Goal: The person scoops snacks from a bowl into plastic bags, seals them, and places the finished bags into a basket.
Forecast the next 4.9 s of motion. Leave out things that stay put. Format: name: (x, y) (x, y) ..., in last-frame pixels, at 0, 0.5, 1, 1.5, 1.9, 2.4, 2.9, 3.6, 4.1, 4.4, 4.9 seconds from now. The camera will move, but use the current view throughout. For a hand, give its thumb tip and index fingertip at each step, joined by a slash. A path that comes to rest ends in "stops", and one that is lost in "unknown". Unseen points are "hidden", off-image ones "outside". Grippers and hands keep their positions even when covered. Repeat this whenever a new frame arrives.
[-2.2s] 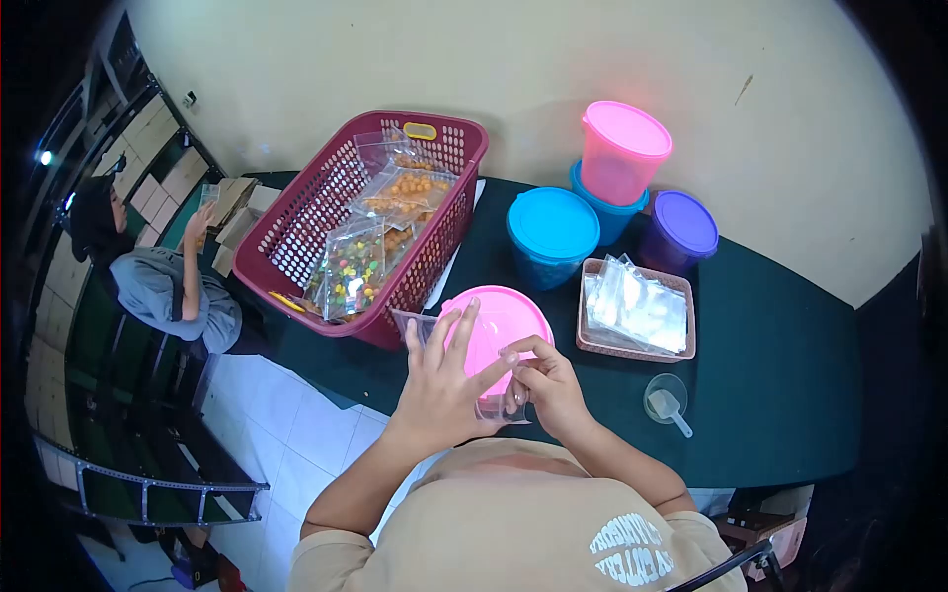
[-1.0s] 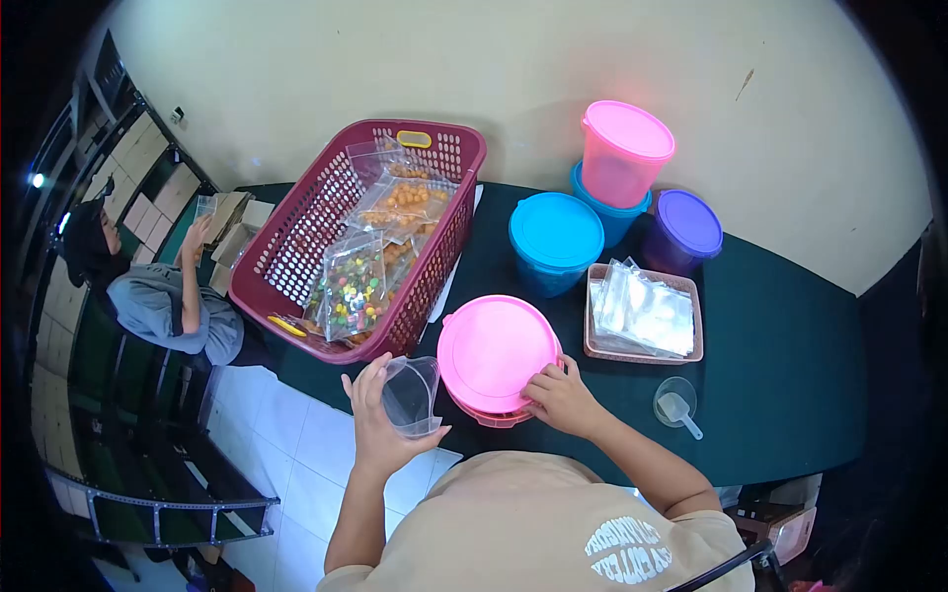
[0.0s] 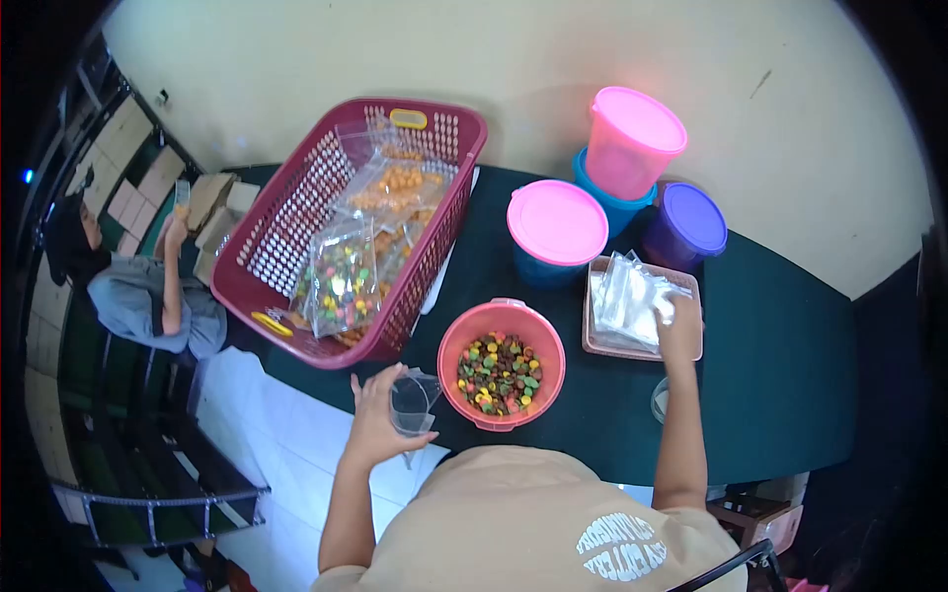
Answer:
clear zip plastic bag: (413, 407) (419, 414) (406, 404) (414, 406) (429, 390) (468, 390) (443, 403) (485, 391) (515, 392) (527, 396) (485, 389)
small translucent scoop: (675, 414) (671, 411) (524, 356) (500, 374) (509, 385) (526, 381) (545, 376) (572, 394) (575, 396) (561, 399) (581, 359)
pink snack tub: (501, 364) (501, 364) (501, 364) (501, 364) (501, 364) (538, 371) stops
left hand: (433, 438)/(396, 365) (435, 423)/(416, 346) (431, 435)/(389, 371) (439, 422)/(393, 372) (455, 405)/(413, 356) (493, 411)/(457, 352) (463, 425)/(429, 369) (501, 431)/(478, 358) (526, 438)/(512, 354) (531, 437)/(524, 358) (506, 423)/(473, 354)
right hand: (654, 312)/(668, 298) (674, 421)/(680, 431) (533, 373)/(539, 367) (512, 386)/(516, 383) (511, 394)/(519, 396) (527, 375)/(526, 382) (541, 363)/(543, 377) (590, 372)/(584, 383) (593, 371)/(589, 379) (576, 376)/(578, 369) (609, 360)/(610, 348)

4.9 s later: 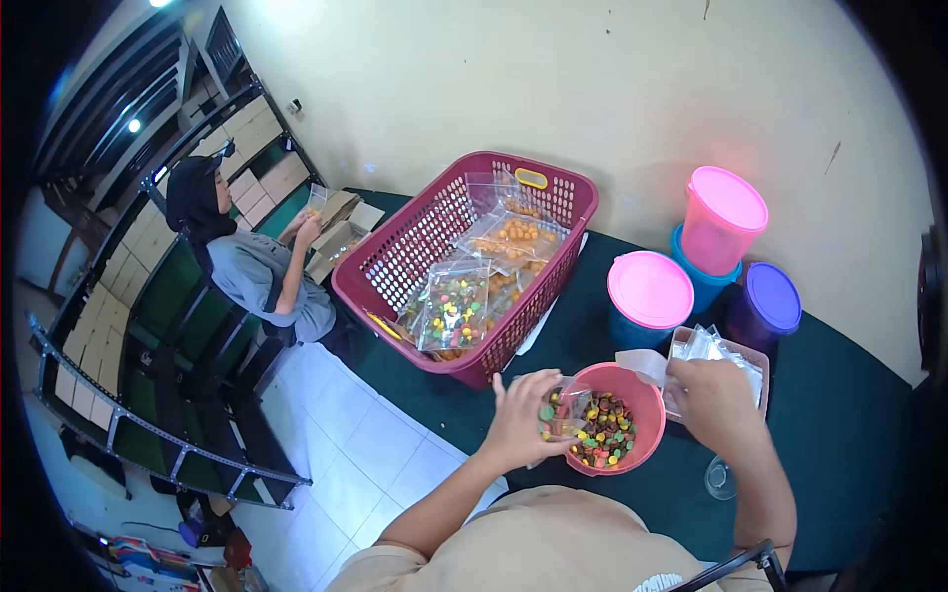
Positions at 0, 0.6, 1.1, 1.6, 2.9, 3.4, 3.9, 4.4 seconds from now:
clear zip plastic bag: (564, 413) (545, 420) (548, 424) (534, 419) (602, 430) (583, 432) (593, 439) (611, 429)
small translucent scoop: (646, 367) (615, 438) (606, 434) (609, 417) (612, 413) (624, 380) (643, 378) (635, 386)
left hand: (574, 448)/(561, 380) (561, 447)/(544, 393) (565, 448)/(548, 397) (553, 453)/(529, 394) (604, 474)/(602, 394) (556, 437)/(631, 320) (585, 411)/(687, 342) (572, 405)/(682, 315)
right hand: (671, 397)/(673, 387) (620, 439)/(626, 443) (605, 432)/(614, 437) (616, 413)/(623, 418) (636, 400)/(650, 393) (665, 375)/(667, 357) (683, 333)/(682, 311) (680, 363)/(677, 350)

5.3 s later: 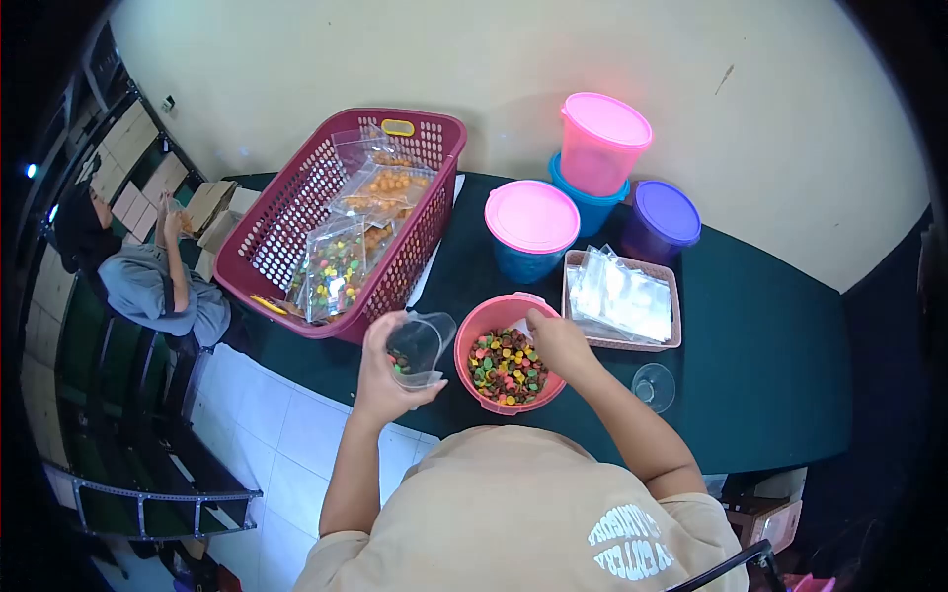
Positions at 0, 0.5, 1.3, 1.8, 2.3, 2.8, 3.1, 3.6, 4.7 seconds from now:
clear zip plastic bag: (415, 349) (427, 376) (421, 364) (439, 372) (444, 366) (423, 342) (418, 336) (403, 378) (416, 355)
round pink lid: (532, 216) (532, 216) (532, 216) (532, 216) (532, 216) (532, 216) (532, 216) (528, 208) (511, 347)
small translucent scoop: (523, 326) (498, 359) (503, 359) (498, 343) (494, 340) (669, 399) (662, 394) stops
left hand: (438, 386)/(392, 315) (456, 395)/(424, 340) (448, 387)/(412, 333) (472, 396)/(445, 338) (479, 394)/(430, 331) (457, 373)/(387, 319) (455, 367)/(385, 309) (443, 412)/(378, 358) (455, 389)/(387, 333)
right hand: (537, 334)/(535, 328) (519, 352)/(517, 345) (537, 339)/(545, 331) (546, 319)/(557, 308) (558, 356)/(550, 344) (697, 403)/(701, 399) (686, 393)/(695, 387) (547, 255)/(547, 242) (477, 412)/(480, 399)

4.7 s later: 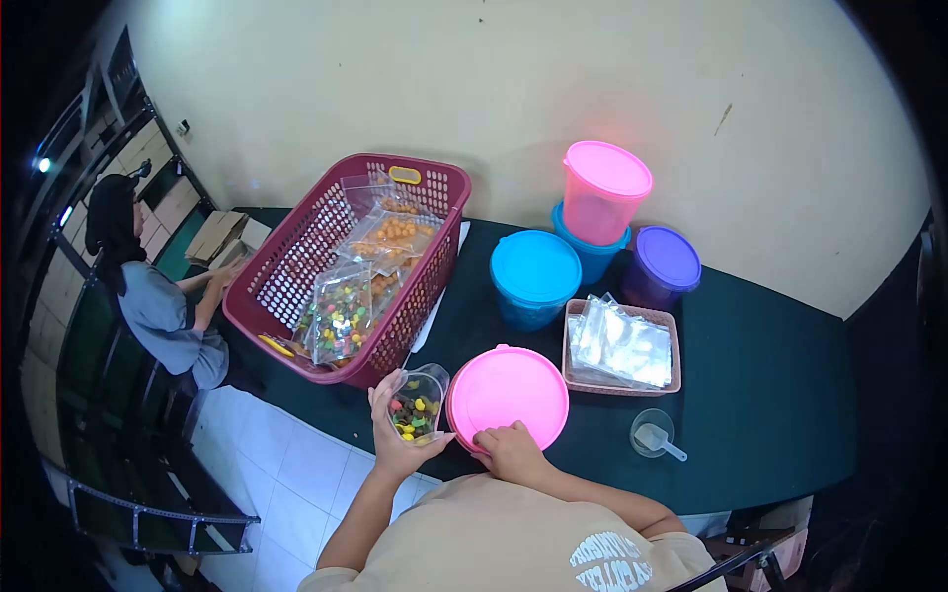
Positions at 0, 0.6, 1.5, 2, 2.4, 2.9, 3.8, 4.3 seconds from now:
clear zip plastic bag: (418, 406) (411, 401) (414, 389) (483, 405) (500, 417) (500, 434) (513, 426) (511, 431)
left hand: (454, 438)/(390, 385) (446, 433)/(386, 384) (452, 423)/(390, 365) (485, 464)/(472, 349) (465, 403)/(472, 392) (454, 410)/(463, 403) (471, 413)/(472, 412) (490, 422)/(486, 417)
right hand: (476, 457)/(479, 445) (464, 456)/(470, 440) (464, 445)/(468, 432) (512, 414)/(501, 360) (519, 429)/(539, 389) (542, 420)/(533, 389) (565, 416)/(556, 405) (535, 429)/(535, 423)

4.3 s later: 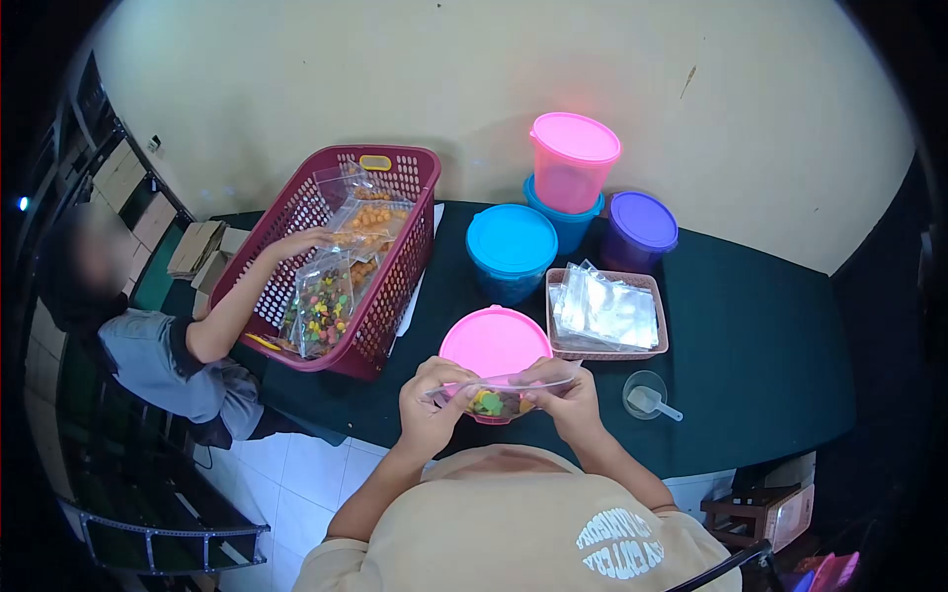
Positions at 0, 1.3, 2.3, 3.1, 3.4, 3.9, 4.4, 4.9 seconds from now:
clear zip plastic bag: (498, 395) (503, 404) (478, 400) (488, 407) (482, 422) (468, 421) (422, 359) (482, 283)
left hand: (475, 389)/(471, 384) (486, 397)/(478, 396) (424, 379)/(423, 384) (478, 405)/(470, 396) (462, 417)/(450, 418) (426, 410)/(420, 421) (325, 333)/(348, 325) (298, 353)/(323, 338)
right hand: (521, 392)/(521, 386) (515, 380)/(518, 377) (528, 373)/(529, 373) (491, 402)/(488, 392) (498, 410)/(496, 402) (521, 398)/(526, 390) (459, 436)/(453, 397) (476, 331)/(476, 321)

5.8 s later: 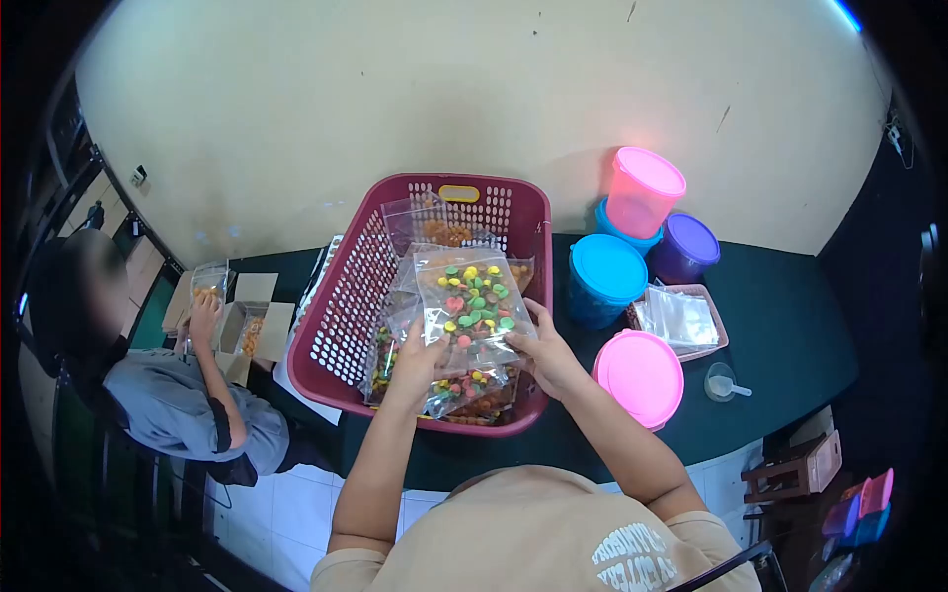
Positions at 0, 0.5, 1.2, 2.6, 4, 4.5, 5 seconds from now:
clear zip plastic bag: (471, 308) (489, 333) (494, 341) stops
clear zip plastic bag: hidden hidden (695, 318) (735, 288) (746, 310) stops
clear zip plastic bag: hidden hidden hidden hidden (663, 320) (693, 312) (699, 335)
left hand: (448, 339)/(435, 308) (473, 358)/(467, 335) (462, 371)/(464, 355) (685, 409)/(682, 394) (660, 429)/(655, 413) (680, 394)/(628, 364) (673, 394)/(670, 396)
right hand: (506, 334)/(518, 303) (487, 405)/(484, 377) (681, 357)/(684, 352) (725, 305)/(720, 305) (664, 344)/(663, 338) (740, 318)/(736, 317) (745, 338)/(741, 336)

